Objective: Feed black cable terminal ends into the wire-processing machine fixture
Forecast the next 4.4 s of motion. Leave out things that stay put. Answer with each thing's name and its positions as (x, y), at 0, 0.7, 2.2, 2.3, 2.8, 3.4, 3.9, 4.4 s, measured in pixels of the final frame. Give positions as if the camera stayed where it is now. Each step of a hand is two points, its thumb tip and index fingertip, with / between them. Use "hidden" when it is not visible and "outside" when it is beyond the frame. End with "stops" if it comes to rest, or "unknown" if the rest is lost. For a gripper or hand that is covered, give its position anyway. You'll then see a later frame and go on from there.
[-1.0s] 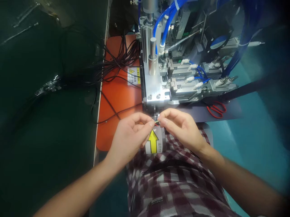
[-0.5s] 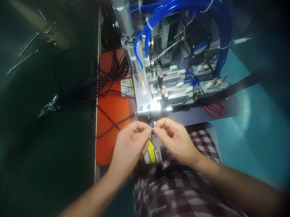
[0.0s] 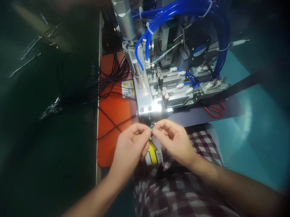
black cable with stripped wire ends: (151, 131) (152, 132) (151, 132) (152, 132) (151, 132) (152, 131) (153, 130) (155, 126)
left hand: (150, 129)/(150, 136) (150, 129)/(149, 135) (151, 129)/(149, 137) (151, 129)/(149, 137) (150, 130)/(149, 137) (154, 133)/(151, 138) (155, 133)/(153, 139) (149, 131)/(154, 128)
right hand: (152, 131)/(155, 133) (153, 132)/(156, 135) (153, 131)/(154, 135) (153, 131)/(154, 135) (154, 131)/(156, 136) (155, 132)/(156, 135) (156, 131)/(155, 132) (159, 122)/(162, 126)

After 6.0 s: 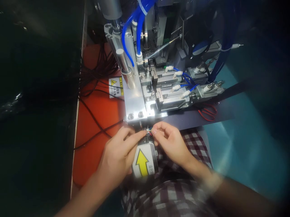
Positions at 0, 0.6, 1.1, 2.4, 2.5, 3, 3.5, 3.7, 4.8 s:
right hand: (151, 130)/(154, 134) (151, 130)/(154, 134) (151, 130)/(153, 134) (152, 129)/(151, 133) (151, 129)/(151, 133) (152, 129)/(152, 133) (153, 131)/(156, 136) (150, 137)/(153, 139) (150, 128)/(151, 132)

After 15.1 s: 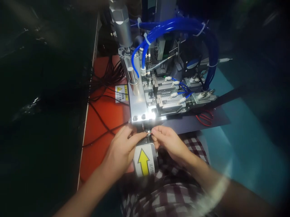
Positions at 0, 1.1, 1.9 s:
black cable with stripped wire ends: (149, 134) (147, 135) (133, 138)
left hand: (139, 138)/(146, 135) (136, 141)/(144, 138) (114, 145)/(128, 142)
right hand: (151, 127)/(155, 137) (151, 129)/(156, 137) (149, 133)/(155, 138)

